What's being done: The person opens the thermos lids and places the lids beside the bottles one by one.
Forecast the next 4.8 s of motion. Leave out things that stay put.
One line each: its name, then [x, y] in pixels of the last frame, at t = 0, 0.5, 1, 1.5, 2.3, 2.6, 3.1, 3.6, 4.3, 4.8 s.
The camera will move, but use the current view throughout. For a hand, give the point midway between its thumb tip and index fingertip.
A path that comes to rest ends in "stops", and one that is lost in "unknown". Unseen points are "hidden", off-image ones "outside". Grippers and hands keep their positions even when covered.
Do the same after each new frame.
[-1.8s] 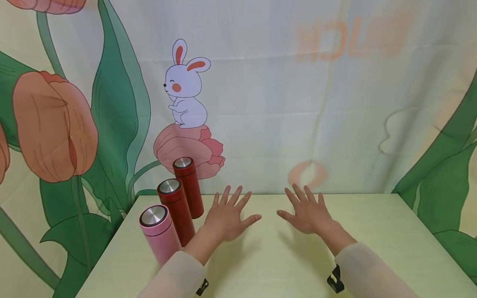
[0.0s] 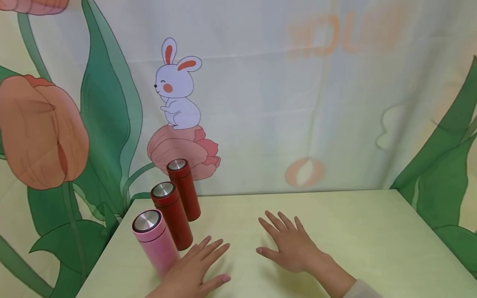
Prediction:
pink thermos bottle: [158, 248] [158, 248] [158, 248] [158, 248] [158, 248] [160, 251] [161, 251] [160, 251] [171, 248] [181, 244]
pink thermos lid with steel top: [148, 223] [148, 223] [148, 223] [148, 223] [148, 223] [147, 223] [147, 223] [146, 221] [159, 216] [170, 213]
left hand: [228, 247] [218, 256] [203, 264] [182, 270] [163, 246] [165, 242] [166, 240] [167, 238] [176, 237] [183, 232]
right hand: [251, 224] [238, 234] [221, 241] [204, 247] [182, 247] [177, 245] [177, 245] [180, 243] [185, 237] [191, 233]

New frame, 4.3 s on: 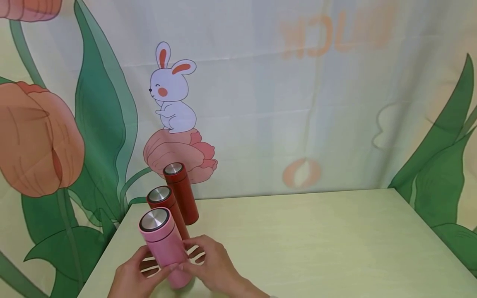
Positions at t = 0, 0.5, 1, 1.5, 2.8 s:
pink thermos bottle: [168, 252] [178, 248] [190, 241] [204, 234] [244, 215]
pink thermos lid with steel top: [156, 221] [166, 217] [179, 210] [194, 205] [239, 186]
left hand: [173, 241] [181, 236] [193, 230] [206, 225] [239, 208]
right hand: [182, 241] [189, 237] [200, 233] [211, 227] [245, 212]

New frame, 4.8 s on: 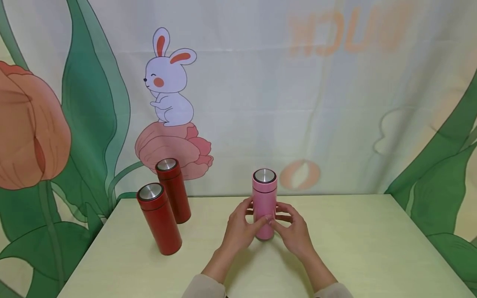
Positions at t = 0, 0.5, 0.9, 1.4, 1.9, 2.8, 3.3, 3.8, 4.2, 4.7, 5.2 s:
right hand: [263, 204] [263, 201] [262, 204] [261, 207] [260, 206] [259, 206] [260, 208] [261, 206] [262, 190] [253, 185] [253, 186]

